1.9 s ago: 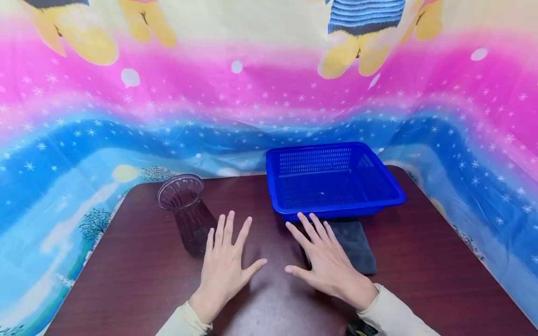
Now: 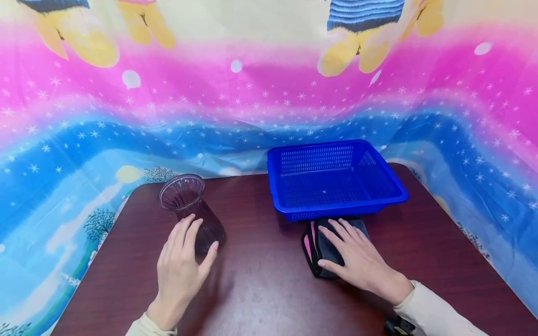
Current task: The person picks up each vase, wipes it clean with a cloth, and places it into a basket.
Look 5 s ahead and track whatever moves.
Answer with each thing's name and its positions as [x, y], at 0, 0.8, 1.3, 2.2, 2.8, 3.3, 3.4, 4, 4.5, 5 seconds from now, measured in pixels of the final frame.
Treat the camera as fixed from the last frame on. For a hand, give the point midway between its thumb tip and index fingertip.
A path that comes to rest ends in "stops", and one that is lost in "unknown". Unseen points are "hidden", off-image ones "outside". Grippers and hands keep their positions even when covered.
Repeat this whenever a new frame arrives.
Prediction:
gray and pink cloth: [336, 246] [336, 246] [336, 246] [336, 246] [332, 246] [332, 250] [332, 249] [331, 248] [322, 249] [313, 248]
left hand: [209, 230] [183, 221] [179, 213] [190, 206] stops
right hand: [322, 244] [326, 243] [328, 244] [336, 246] [336, 249] [339, 251] [340, 250] [339, 247] [333, 248] [323, 248]

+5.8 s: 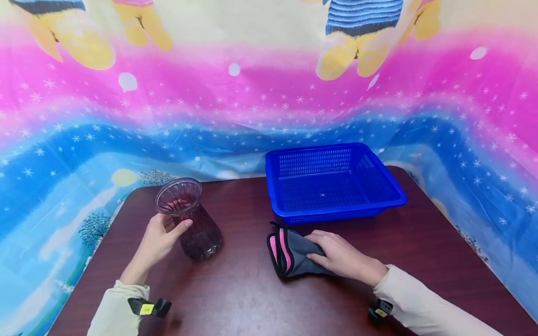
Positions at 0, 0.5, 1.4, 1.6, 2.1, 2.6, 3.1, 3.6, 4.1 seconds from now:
gray and pink cloth: [298, 253] [287, 251] [267, 244] [262, 243] [251, 238] [238, 229] [227, 224] [223, 227] [230, 234]
right hand: [306, 251] [295, 249] [274, 245] [270, 244] [259, 239] [246, 230] [236, 224] [232, 227] [237, 237]

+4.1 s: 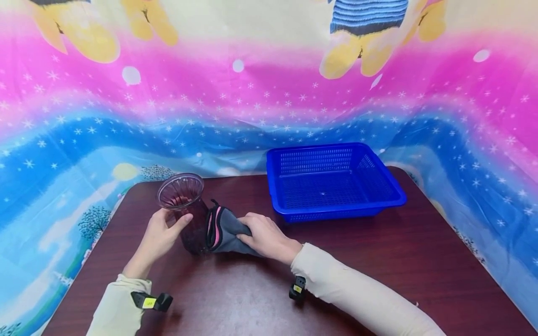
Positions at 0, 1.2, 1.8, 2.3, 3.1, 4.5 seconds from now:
gray and pink cloth: [230, 231] [236, 239] [230, 230] [224, 223] [220, 220] [234, 239]
right hand: [237, 233] [246, 240] [237, 232] [233, 224] [229, 222] [243, 241]

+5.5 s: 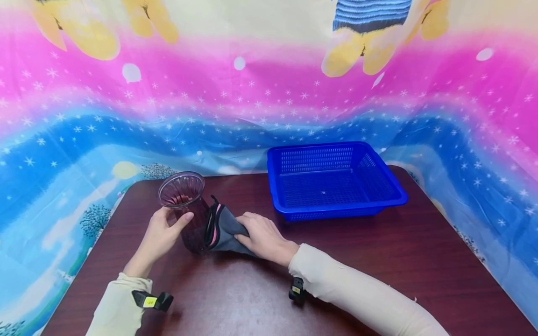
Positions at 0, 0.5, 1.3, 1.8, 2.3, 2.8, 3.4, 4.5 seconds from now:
gray and pink cloth: [228, 230] [221, 221] [218, 221] [224, 226] [229, 232] [233, 236] [233, 237] [220, 226]
right hand: [236, 231] [230, 221] [227, 222] [231, 228] [237, 235] [241, 240] [241, 239] [228, 229]

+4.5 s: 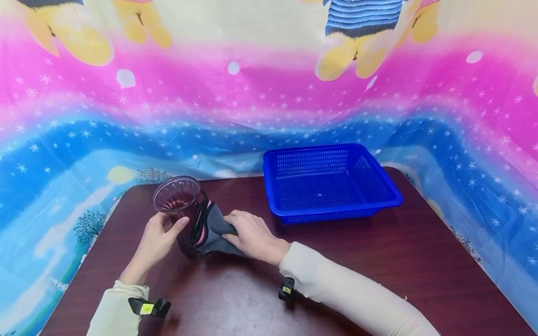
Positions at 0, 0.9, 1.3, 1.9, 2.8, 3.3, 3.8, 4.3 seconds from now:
gray and pink cloth: [216, 231] [212, 223] [215, 231] [224, 242] [225, 243] [225, 242] [220, 235] [215, 229]
right hand: [224, 232] [221, 225] [223, 234] [232, 245] [234, 247] [234, 245] [228, 239] [223, 233]

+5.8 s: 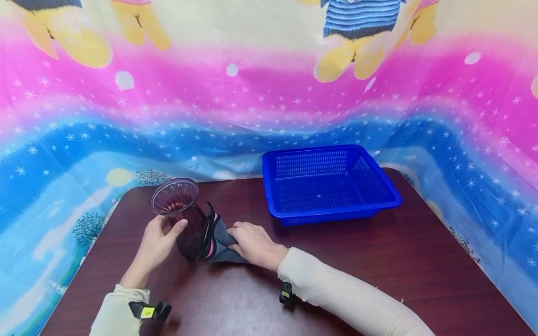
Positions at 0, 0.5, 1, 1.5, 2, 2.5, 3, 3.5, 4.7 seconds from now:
gray and pink cloth: [221, 240] [224, 245] [224, 244] [218, 237] [212, 230] [211, 229] [217, 238] [223, 245] [216, 236]
right hand: [230, 244] [234, 248] [232, 246] [226, 241] [220, 232] [219, 232] [226, 241] [232, 247] [225, 239]

